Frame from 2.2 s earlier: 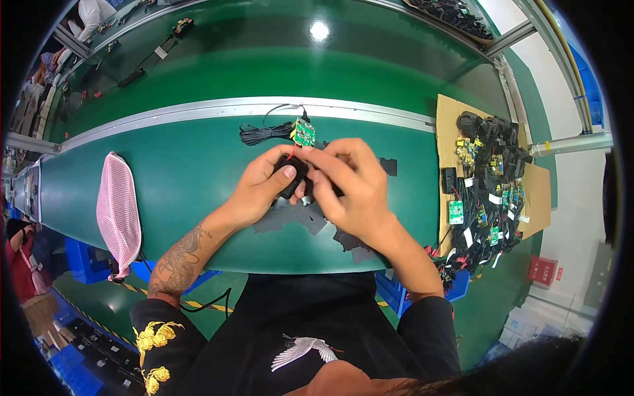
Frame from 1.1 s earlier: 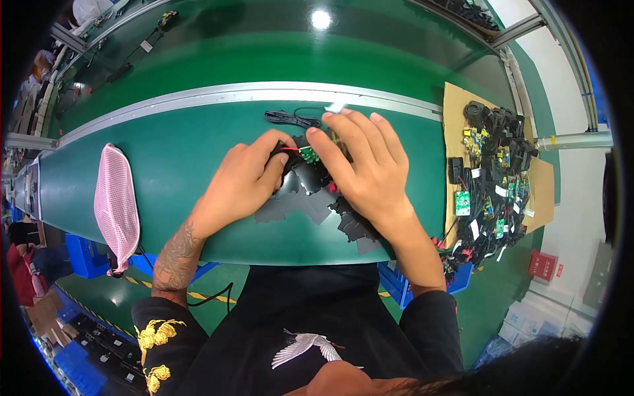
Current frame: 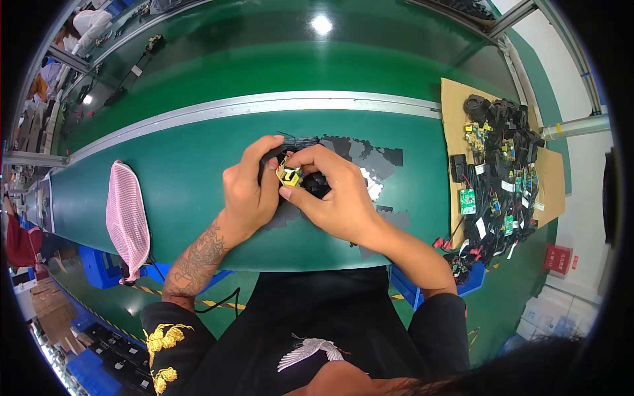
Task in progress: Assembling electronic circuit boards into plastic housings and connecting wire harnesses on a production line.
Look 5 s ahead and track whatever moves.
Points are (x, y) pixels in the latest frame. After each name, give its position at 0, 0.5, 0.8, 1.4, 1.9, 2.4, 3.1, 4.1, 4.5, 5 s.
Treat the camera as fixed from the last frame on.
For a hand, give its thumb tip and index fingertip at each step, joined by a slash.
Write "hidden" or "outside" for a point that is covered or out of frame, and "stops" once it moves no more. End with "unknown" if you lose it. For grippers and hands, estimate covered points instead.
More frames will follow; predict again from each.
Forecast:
circuit board with black housing and cable: (287, 173) (291, 171) (292, 172) (296, 175) (298, 179) (291, 182) (287, 190) (289, 165) (286, 168) (282, 163)
left hand: (270, 159)/(276, 138) (277, 160)/(283, 142) (279, 160)/(284, 141) (285, 167)/(292, 145) (286, 169)/(294, 146) (288, 168)/(291, 149) (282, 170)/(281, 156) (295, 198)/(277, 134) (289, 188)/(279, 145) (281, 176)/(274, 145)
right hand: (288, 189)/(293, 164) (291, 184)/(301, 162) (291, 187)/(301, 164) (292, 188)/(295, 158) (293, 192)/(295, 168) (290, 194)/(295, 173) (286, 203)/(291, 176) (299, 178)/(298, 158) (295, 179)/(295, 163) (292, 176)/(291, 160)

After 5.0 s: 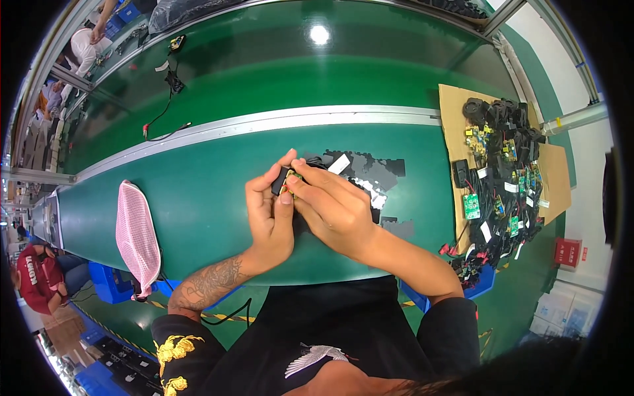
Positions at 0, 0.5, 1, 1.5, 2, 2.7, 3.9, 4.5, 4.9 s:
circuit board with black housing and cable: (286, 181) (264, 165) (234, 31) (214, 50) (188, 54) stops
circuit board with black housing and cable: hidden hidden hidden hidden hidden (498, 240) (562, 202) (273, 177) (288, 135)
left hand: (286, 194)/(278, 164) (267, 172)/(262, 144) (224, 20)/(226, 10) (214, 34)/(215, 40) (270, 69)/(271, 64) (299, 182)/(306, 179) (304, 184)/(310, 183) (241, 137)/(295, 144) (284, 161)/(288, 116)
right hand: (297, 193)/(295, 178) (302, 210)/(289, 170) (326, 174)/(324, 143) (308, 180)/(305, 166) (338, 174)/(342, 163) (489, 238)/(495, 235) (582, 192)/(576, 182) (373, 111)/(368, 92) (326, 158)/(334, 145)

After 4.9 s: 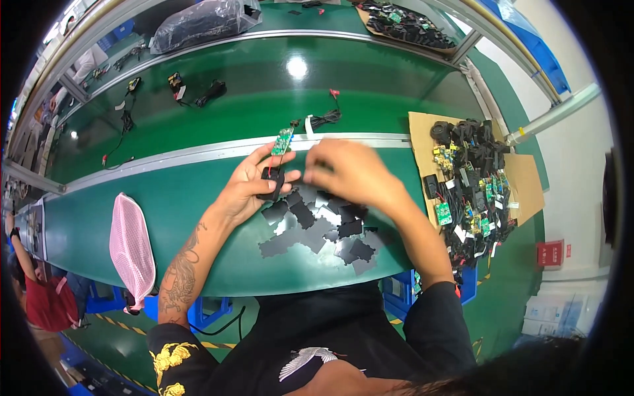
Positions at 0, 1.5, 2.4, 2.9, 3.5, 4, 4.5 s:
circuit board with black housing and cable: (278, 158) (310, 169) (306, 163) (312, 165) (310, 170) (311, 183) (315, 185)
black insulating sheet: hidden (335, 181) (316, 177) (308, 190) (304, 191) hidden hidden
left hand: (276, 181)/(278, 142) (299, 175)/(309, 174) (299, 201)/(311, 163) (299, 207)/(319, 172) (306, 183)/(313, 180) (304, 198)/(309, 198) (294, 182)/(299, 175)
right hand: (313, 178)/(319, 167) (332, 183)/(315, 172) (324, 176)/(316, 179) (312, 195)/(314, 193) (322, 197)/(314, 152) (329, 179)/(316, 168) (320, 193)/(317, 172)

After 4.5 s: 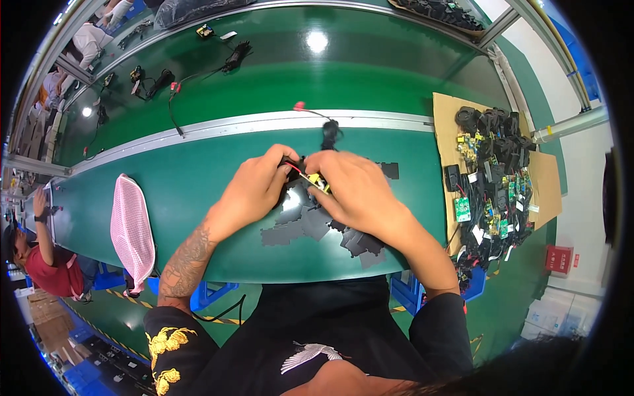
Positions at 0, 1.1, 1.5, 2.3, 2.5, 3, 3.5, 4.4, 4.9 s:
circuit board with black housing and cable: (312, 178) (290, 178) (290, 179) (296, 182) (297, 183) (289, 187) (291, 190) (297, 168) (284, 170)
left hand: (288, 172)/(294, 163) (278, 163)/(286, 144) (278, 168)/(287, 147) (283, 174)/(295, 152) (278, 174)/(295, 153) (277, 175)/(285, 164) (282, 178)/(286, 162) (293, 176)/(296, 143) (296, 173)/(292, 141)
right hand: (316, 188)/(312, 165) (294, 193)/(302, 162) (295, 191)/(294, 158) (298, 194)/(295, 170) (298, 195)/(295, 172) (291, 204)/(290, 163) (295, 201)/(296, 174) (307, 181)/(304, 163) (298, 179)/(297, 157)

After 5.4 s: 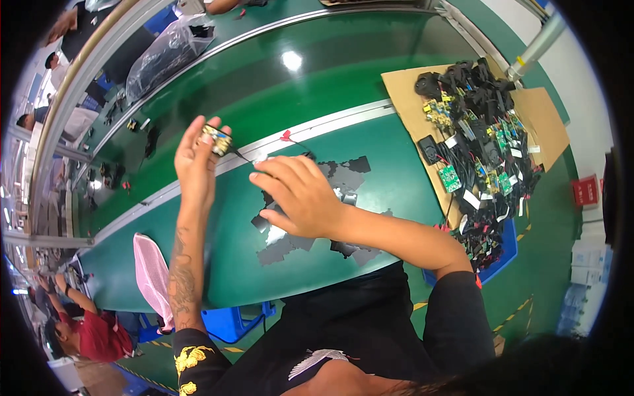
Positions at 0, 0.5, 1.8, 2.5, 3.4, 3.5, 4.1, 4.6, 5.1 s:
circuit board with black housing and cable: (215, 140) (198, 99) (167, 98) stops
black insulating sheet: hidden (256, 128) hidden (208, 137) (191, 152) (191, 152) (178, 147) (183, 159) (187, 154)
left hand: (208, 134)/(204, 118) (204, 86)/(205, 92) (216, 133)/(210, 128) (208, 149)/(211, 132) (173, 154)/(171, 144) (160, 155)/(162, 146) (160, 150)/(166, 146) stops
right hand: (267, 214)/(256, 177) (273, 215)/(267, 192) (267, 215)/(265, 199) (273, 214)/(271, 202) (246, 210)/(240, 196) (219, 193)/(205, 163) (198, 176)/(184, 146) (216, 187)/(196, 151) (188, 178)/(187, 149)

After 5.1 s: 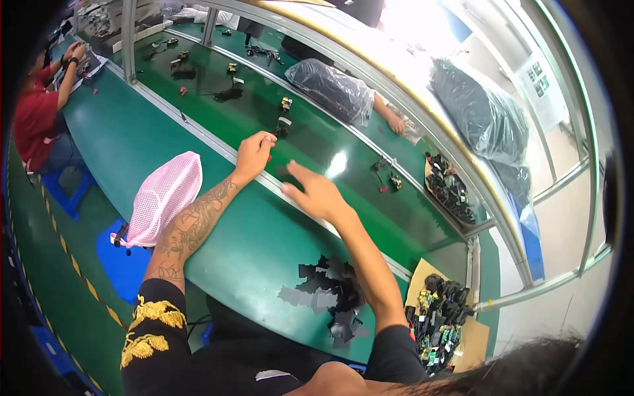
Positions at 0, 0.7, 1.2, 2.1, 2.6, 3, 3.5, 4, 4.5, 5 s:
circuit board with black housing and cable: hidden hidden hidden (431, 350) (433, 348) (482, 320) (464, 247) (399, 277) (352, 234) (343, 242)
left hand: (270, 135)/(274, 139) (266, 130)/(271, 131) (265, 135)/(272, 135) (421, 305)/(423, 301) (422, 335)/(429, 336) (460, 302)/(473, 302) (437, 225)/(445, 216) (365, 261)/(389, 258) (334, 227)/(333, 228) (332, 242)/(330, 239)
right hand: (283, 190)/(292, 168) (280, 175)/(280, 157) (293, 180)/(302, 173) (355, 313)/(359, 304) (352, 324)/(373, 312) (394, 337)/(405, 332) (415, 332)/(439, 327) (372, 279)/(386, 256) (361, 256)/(372, 246) (330, 304)/(336, 296)

